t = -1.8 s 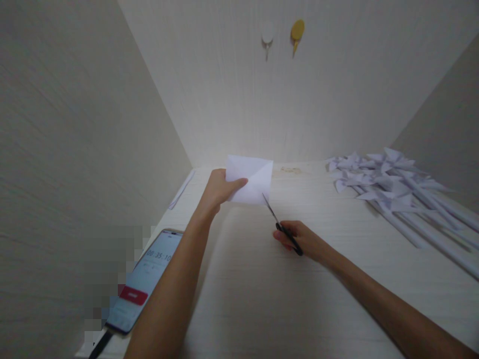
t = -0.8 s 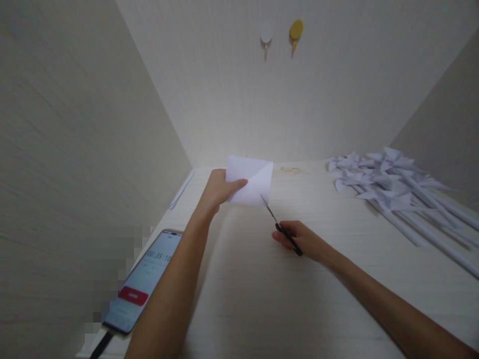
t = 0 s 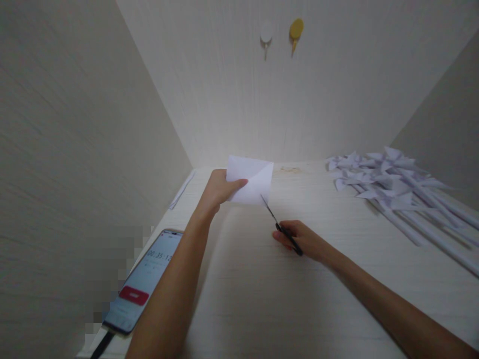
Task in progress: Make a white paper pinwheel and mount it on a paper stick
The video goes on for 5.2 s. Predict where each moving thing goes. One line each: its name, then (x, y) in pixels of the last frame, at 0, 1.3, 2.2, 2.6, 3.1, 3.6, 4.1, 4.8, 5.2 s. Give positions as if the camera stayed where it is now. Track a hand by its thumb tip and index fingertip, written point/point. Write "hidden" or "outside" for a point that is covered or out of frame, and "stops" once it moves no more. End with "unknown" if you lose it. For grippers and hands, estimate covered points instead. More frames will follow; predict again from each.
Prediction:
white paper square: (249, 179) (250, 180) (249, 179) (250, 179) (251, 180) (253, 181) (261, 186) stops
left hand: (247, 181)/(242, 183) (247, 182)/(241, 184) (247, 181)/(240, 184) (247, 181)/(241, 183) (247, 184)/(245, 180) (250, 186)/(247, 181) (256, 191)/(253, 187) stops

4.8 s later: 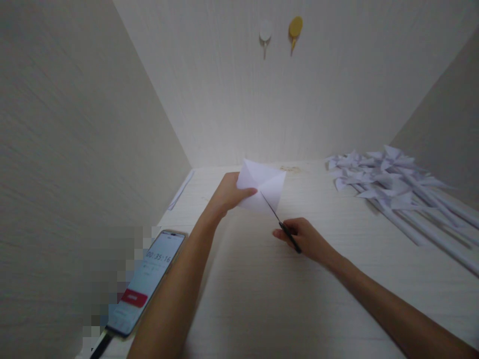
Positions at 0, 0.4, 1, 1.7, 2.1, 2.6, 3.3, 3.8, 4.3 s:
white paper square: (260, 185) (260, 186) (252, 178) (270, 198) (272, 201) (283, 189) (264, 193) stops
black-handled scissors: (281, 223) (281, 224) (288, 208) (305, 197) (311, 192) (317, 196) (308, 199) (304, 204) (304, 203)
left hand: (257, 191)/(253, 187) (256, 191)/(253, 186) (253, 182)/(248, 178) (270, 202)/(265, 198) (271, 204)/(266, 197) (274, 198)/(275, 195) (279, 203)/(275, 199) (276, 202)/(271, 197) (277, 201)/(271, 201)
right hand: (270, 233)/(291, 240) (271, 232)/(291, 241) (291, 217)/(294, 217) (311, 204)/(311, 199) (294, 201)/(298, 204) (293, 200)/(301, 204) (284, 208)/(287, 206) (280, 217)/(282, 211) (280, 215)/(282, 211)

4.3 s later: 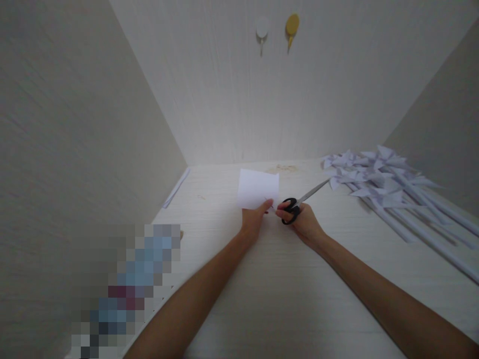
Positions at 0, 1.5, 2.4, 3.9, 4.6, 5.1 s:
white paper square: (259, 189) (246, 189) (237, 191) (236, 188) (236, 188) (246, 187)
black-handled scissors: (299, 201) (291, 197) (276, 216) (277, 217) (277, 217) (291, 197)
left hand: (273, 199)/(267, 199) (263, 196)/(263, 199) (253, 189)/(253, 190) (254, 189)/(253, 190) (254, 190)/(253, 191) (264, 193)/(264, 200)
right hand: (275, 213)/(277, 209) (279, 203)/(281, 212) (270, 224)/(286, 233) (270, 224)/(287, 233) (270, 224)/(286, 233) (279, 209)/(279, 210)

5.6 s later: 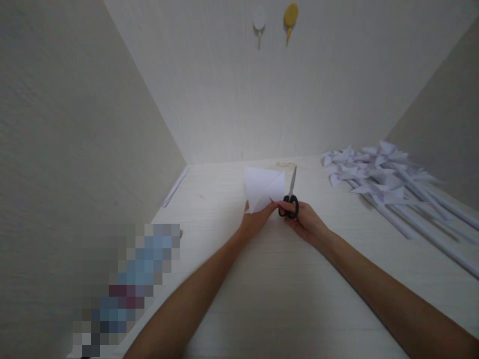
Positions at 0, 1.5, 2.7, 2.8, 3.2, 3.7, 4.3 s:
left hand: (278, 202)/(275, 198) (250, 183)/(259, 188) (271, 195)/(268, 191) (274, 197)/(272, 193) (272, 196)/(269, 195) stops
right hand: (279, 203)/(283, 208) (279, 209)/(283, 208) (277, 207)/(283, 214) (278, 206)/(283, 213) (274, 214)/(278, 211) stops

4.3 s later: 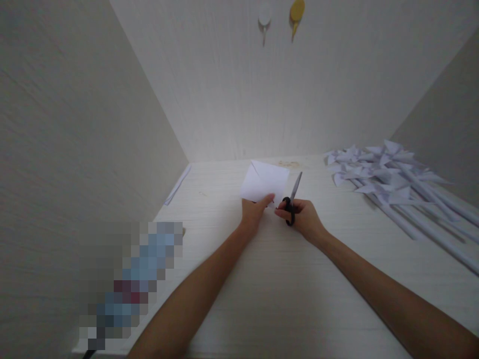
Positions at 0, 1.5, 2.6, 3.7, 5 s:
white paper square: (265, 183) (269, 184) (237, 177) stops
black-handled scissors: (292, 198) (293, 196) (276, 214) stops
left hand: (274, 194)/(270, 193) (278, 197)/(273, 201) (251, 184)/(247, 186) stops
right hand: (274, 212)/(278, 212) (278, 204)/(285, 215) (268, 222)/(284, 232) stops

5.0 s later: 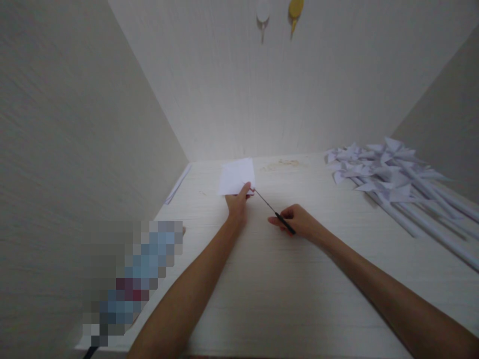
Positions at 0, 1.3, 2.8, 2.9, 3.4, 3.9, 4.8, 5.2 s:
white paper square: (237, 177) (238, 176) (264, 182) (267, 183) (262, 189) (264, 185) (269, 187) (260, 183)
black-handled scissors: (275, 212) (275, 213) (292, 192) (294, 192) (296, 190) (305, 188) (301, 188) (292, 192)
left hand: (250, 183)/(246, 184) (251, 183)/(248, 185) (276, 194)/(273, 194) (269, 190)/(270, 190) (257, 188)/(262, 187) (270, 193)/(266, 183) (275, 194)/(270, 184) (271, 192)/(267, 187)
right hand: (267, 221)/(285, 230) (268, 221)/(288, 230) (278, 205)/(281, 205) (279, 204)/(282, 204) (283, 202)/(285, 203) (289, 194)/(294, 198) (284, 198)/(289, 201) (278, 207)/(279, 206)

